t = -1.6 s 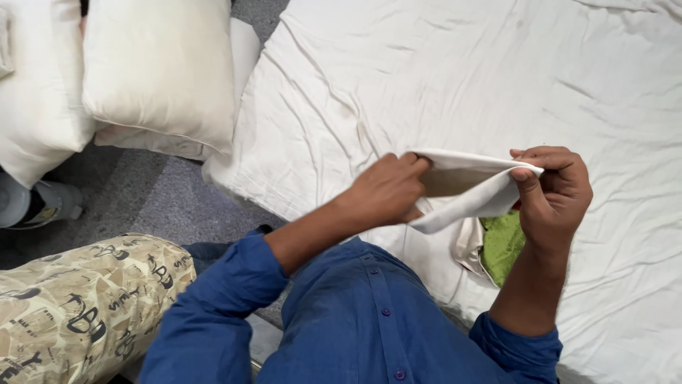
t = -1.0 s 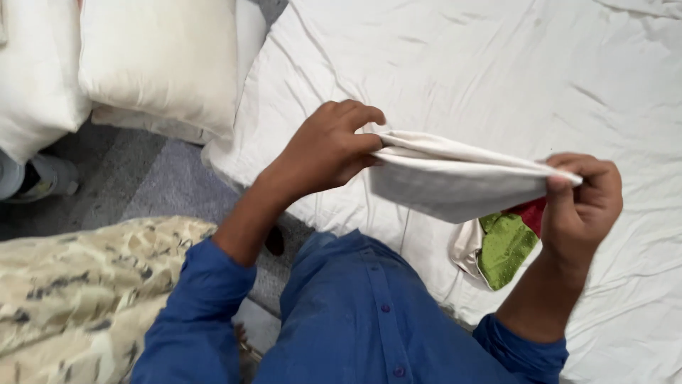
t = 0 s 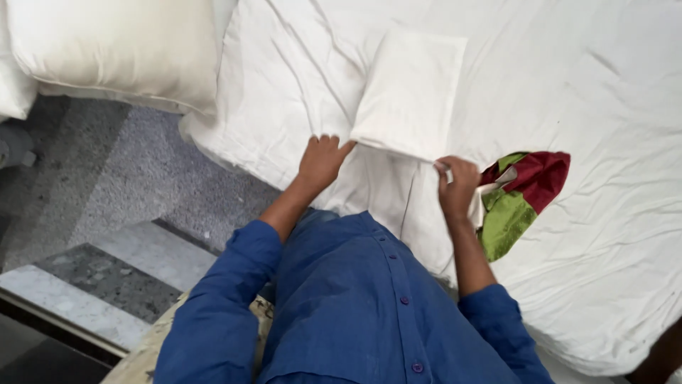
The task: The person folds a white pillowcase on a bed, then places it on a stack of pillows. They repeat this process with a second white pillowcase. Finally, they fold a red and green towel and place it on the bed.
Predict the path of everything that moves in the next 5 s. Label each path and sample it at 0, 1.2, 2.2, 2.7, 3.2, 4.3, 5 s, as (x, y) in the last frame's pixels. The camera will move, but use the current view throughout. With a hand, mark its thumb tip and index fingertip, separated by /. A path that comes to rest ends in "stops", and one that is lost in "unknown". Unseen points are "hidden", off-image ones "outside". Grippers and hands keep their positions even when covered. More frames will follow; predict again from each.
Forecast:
white pillowcase: (410, 96) (395, 142) (399, 147) (390, 145) (419, 139) (423, 214) (422, 196)
left hand: (335, 156)/(352, 144) (372, 119)/(373, 109) (381, 150)/(372, 118) (370, 191)/(368, 189) (362, 155)/(366, 130) (437, 197)/(417, 139) (390, 170)/(379, 165)
right hand: (434, 166)/(439, 163) (431, 134)/(434, 133) (413, 165)/(434, 161) (405, 149)/(408, 145) (451, 158)/(441, 150) (435, 195)/(427, 192) (440, 167)/(431, 158)

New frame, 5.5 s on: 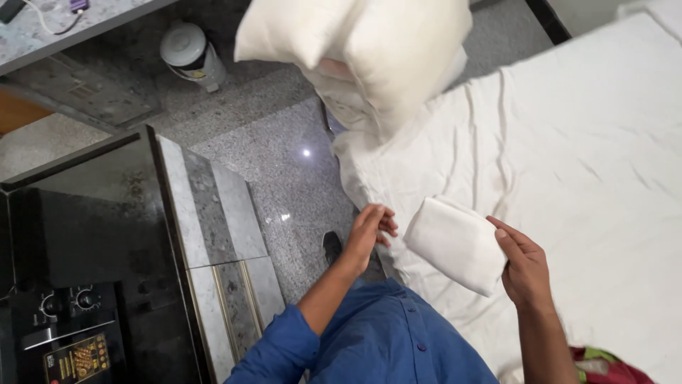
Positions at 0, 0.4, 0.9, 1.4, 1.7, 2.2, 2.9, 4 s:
white pillowcase: (456, 243) (379, 184) (388, 181) (378, 123) (364, 91) (348, 17) outside outside
left hand: (381, 208)/(392, 217) (319, 178)/(335, 172) (326, 148)/(339, 103) (312, 47)/(317, 44) outside outside outside outside
right hand: (497, 232)/(486, 222) (378, 174)/(381, 158) (369, 113)/(395, 77) (365, 31)/(370, 34) outside outside (346, 48)/(357, 42) (407, 215)/(418, 215)

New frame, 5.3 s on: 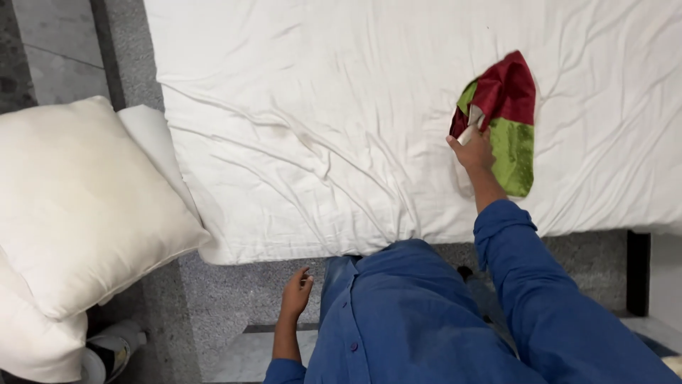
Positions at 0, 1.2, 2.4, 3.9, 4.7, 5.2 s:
red and green satin cushion cover: (503, 123) (324, 181) (376, 187) (356, 258) (343, 271) (339, 264)
left hand: (312, 278)/(307, 268) (244, 214)/(245, 200) (337, 200)/(327, 197) (313, 266)/(309, 265) (313, 279)/(316, 273) (322, 280)/(305, 268)
right hand: (447, 138)/(474, 121) (437, 121)/(424, 113) (403, 155)/(406, 146) (373, 239)/(369, 224) (338, 260)/(330, 259) (338, 252)/(331, 246)

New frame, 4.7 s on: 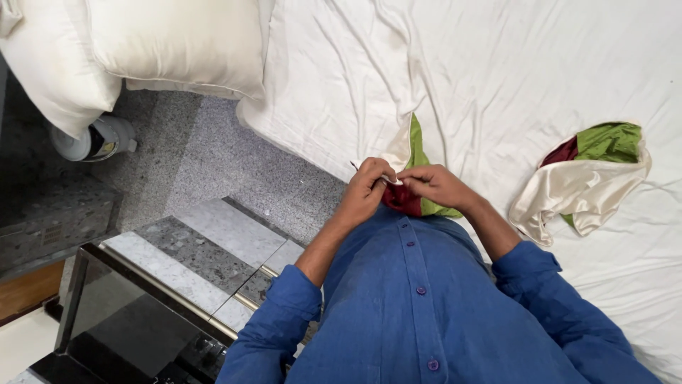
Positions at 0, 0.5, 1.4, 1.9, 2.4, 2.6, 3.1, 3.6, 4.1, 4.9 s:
red and green satin cushion cover: (413, 192) (419, 183) (423, 193) (423, 172) (490, 27) (458, 67) (457, 106) (459, 109) (463, 119) (461, 125)
left hand: (382, 181)/(390, 177) (401, 185)/(392, 164) (385, 189)/(383, 173) (375, 156)/(381, 149) (338, 58)/(341, 48) (345, 121)/(354, 114) (366, 176)/(362, 165) (381, 158)/(371, 159) (393, 136)/(388, 127) (387, 164)/(381, 162)
right hand: (406, 182)/(396, 177) (422, 173)/(418, 164) (460, 195)/(455, 186) (500, 142)/(500, 138) (654, 68)/(648, 62) (546, 156)/(542, 147) (490, 203)/(500, 195) (501, 182)/(506, 188) (519, 180)/(523, 180) (494, 204)/(501, 212)

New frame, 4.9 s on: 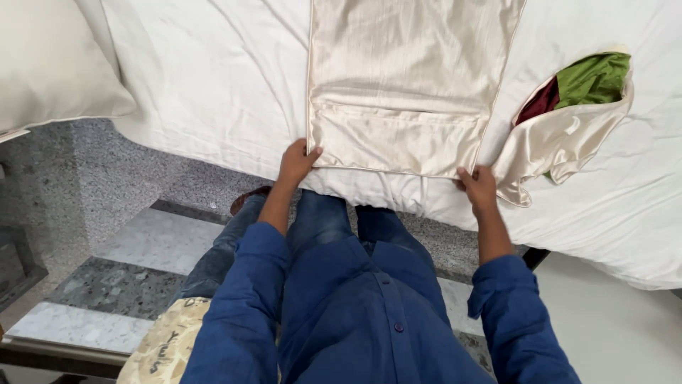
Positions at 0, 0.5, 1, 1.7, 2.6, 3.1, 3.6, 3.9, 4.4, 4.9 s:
red and green satin cushion cover: (405, 80) (412, 58) (407, 40) (418, 9) (376, 54) (378, 50) (383, 76) (382, 87) (388, 89) (399, 77)
left hand: (322, 148)/(315, 144) (322, 99)/(325, 88) outside outside (308, 92)/(295, 97) (318, 40)/(308, 31) (355, 153)/(347, 149) (337, 166)/(345, 147) (346, 153)/(360, 137) (370, 124)/(362, 118)
right hand: (459, 166)/(467, 171) (508, 117)/(509, 109) (517, 22)/(522, 21) (526, 18)/(535, 10) (456, 63)/(485, 24) (428, 124)/(424, 130) (416, 159)/(427, 159) (406, 182)/(409, 160) (429, 152)/(423, 140) (438, 116)/(450, 107)

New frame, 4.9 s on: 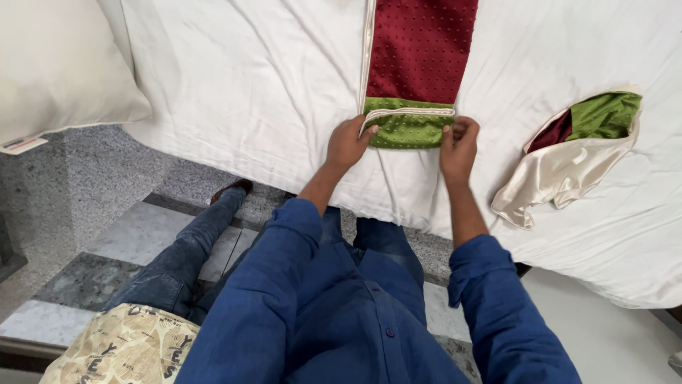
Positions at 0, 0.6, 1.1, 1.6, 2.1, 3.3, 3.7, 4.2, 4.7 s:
red and green satin cushion cover: (413, 85) (407, 82) (405, 75) (408, 57) (411, 52) (401, 86) stops
left hand: (378, 129)/(370, 122) (369, 116)/(356, 125) (352, 130)/(368, 104) (375, 102)/(362, 84) (374, 78)/(354, 60) (364, 60)/(371, 54) (355, 63)/(364, 44) (374, 61)/(370, 47) (367, 76)/(376, 34)
right hand: (447, 127)/(460, 119) (401, 153)/(421, 116) (425, 144)/(421, 112) (440, 95)/(450, 81) (445, 82)/(464, 65) (461, 71)/(463, 70) (439, 72)/(458, 73) (441, 63)/(448, 82) (469, 55)/(477, 51)

